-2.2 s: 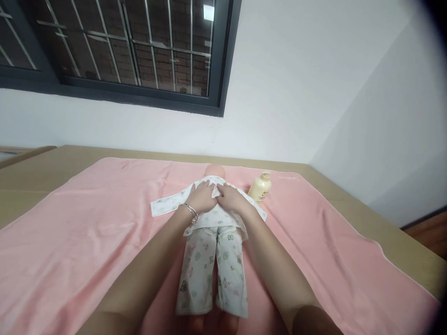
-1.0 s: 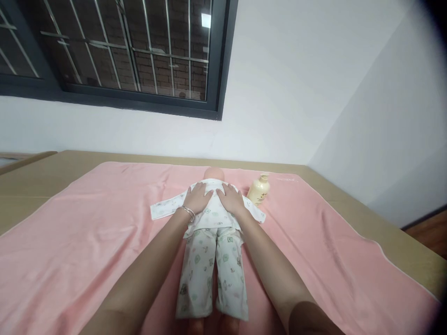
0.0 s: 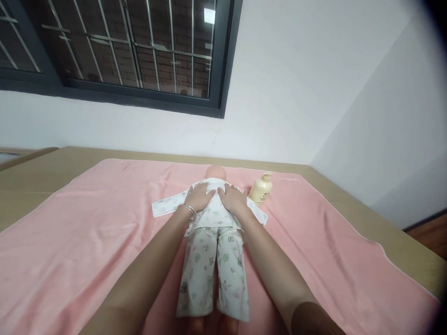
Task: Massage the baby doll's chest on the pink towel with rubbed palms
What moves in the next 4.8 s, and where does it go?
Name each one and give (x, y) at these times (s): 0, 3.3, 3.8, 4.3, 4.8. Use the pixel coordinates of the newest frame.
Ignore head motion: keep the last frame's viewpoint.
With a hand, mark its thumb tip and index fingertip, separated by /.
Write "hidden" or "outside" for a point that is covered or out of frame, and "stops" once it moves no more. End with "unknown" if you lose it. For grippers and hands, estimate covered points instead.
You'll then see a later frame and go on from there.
right hand: (220, 188)/(224, 187) (240, 178)/(245, 157) (242, 177)/(247, 156) (258, 171)/(261, 154) (266, 185)/(265, 170)

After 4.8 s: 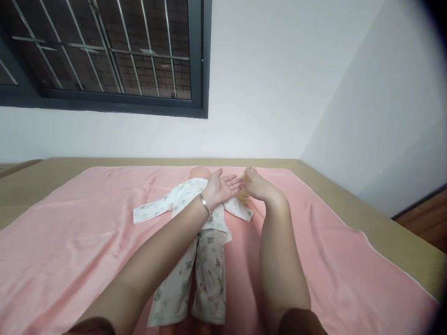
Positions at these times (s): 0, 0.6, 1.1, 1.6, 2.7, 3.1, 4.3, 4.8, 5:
left hand: (222, 170)/(236, 175) (217, 175)/(231, 179) (187, 174)/(202, 173) unknown
right hand: (245, 183)/(245, 168) (234, 180)/(243, 171) (193, 186)/(202, 173) (139, 214)/(152, 166) (162, 202)/(166, 162) (118, 256)/(141, 185) (164, 198)/(176, 170) (184, 192)/(185, 189) (190, 194)/(188, 190)

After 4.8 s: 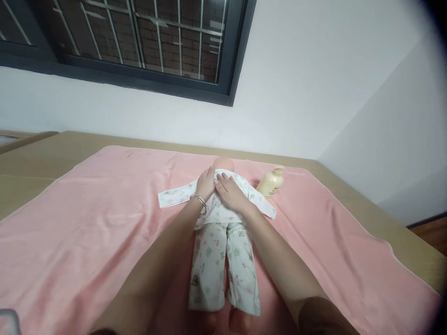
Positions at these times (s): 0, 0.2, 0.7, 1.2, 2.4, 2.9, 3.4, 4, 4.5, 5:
left hand: (210, 165)/(217, 173) (211, 169)/(217, 176) (208, 170)/(215, 174) (208, 168)/(215, 174) (220, 180)/(222, 178) (226, 180)/(219, 174) (223, 188)/(224, 187) (225, 188)/(224, 181) (218, 175)/(219, 174) (224, 188)/(228, 183)
right hand: (214, 180)/(211, 177) (218, 183)/(213, 178) (216, 185)/(213, 178) (218, 186)/(211, 179) (233, 185)/(232, 187) (230, 177)/(232, 176) (232, 187)/(229, 189) (228, 186)/(227, 179) (229, 177)/(230, 174) (227, 191)/(221, 183)

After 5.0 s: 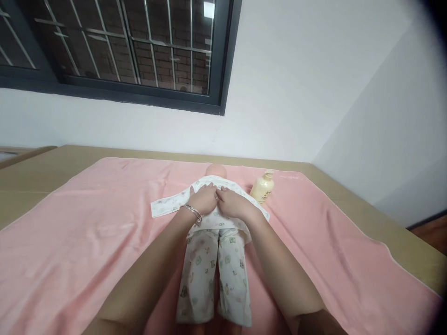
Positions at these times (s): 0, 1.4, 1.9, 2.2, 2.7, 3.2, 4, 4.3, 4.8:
left hand: (215, 196)/(220, 191) (216, 187)/(214, 181) (217, 189)/(214, 186) (214, 195)/(213, 195) (212, 184)/(208, 183) (213, 188)/(212, 186) (215, 192)/(216, 191) (217, 187)/(211, 182) (218, 187)/(211, 181)
right hand: (217, 199)/(213, 191) (218, 188)/(219, 182) (218, 190)/(218, 187) (217, 199)/(209, 195) (222, 185)/(221, 184) (220, 189)/(218, 187) (217, 195)/(214, 188) (220, 187)/(223, 182) (220, 187)/(222, 185)

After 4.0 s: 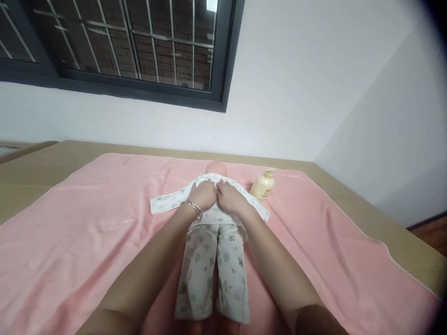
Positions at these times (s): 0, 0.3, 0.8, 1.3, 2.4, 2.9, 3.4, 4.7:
left hand: (216, 189)/(216, 188) (218, 184)/(212, 179) (218, 184)/(212, 178) (218, 184)/(212, 178) (215, 190)/(214, 181) (213, 183)/(208, 180) (217, 199)/(221, 191) (217, 186)/(213, 178)
right hand: (218, 192)/(214, 185) (221, 184)/(223, 179) (221, 184)/(222, 182) (220, 184)/(225, 178) (220, 189)/(223, 182) (221, 182)/(225, 178) (219, 200)/(216, 188) (221, 183)/(220, 181)

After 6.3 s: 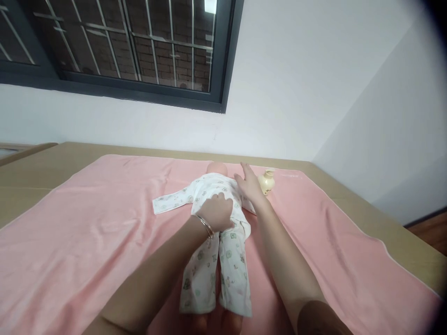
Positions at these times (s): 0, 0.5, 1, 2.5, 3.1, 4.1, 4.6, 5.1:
baby doll in white patterned pajamas: (217, 221) (217, 220) (217, 221) (217, 231) stops
left hand: (230, 216)/(227, 205) (224, 222)/(227, 224) (228, 240)/(236, 235) (247, 160)/(257, 170) (230, 168)/(245, 176) (239, 168)/(247, 162) (209, 164)/(217, 154) (255, 190)/(258, 168)
right hand: (236, 174)/(240, 162) (240, 169)/(244, 154) (244, 167)/(247, 153) (271, 173)/(264, 162) (265, 167)/(258, 156) (216, 185)/(207, 165) (216, 183)/(210, 164) (256, 169)/(245, 149)

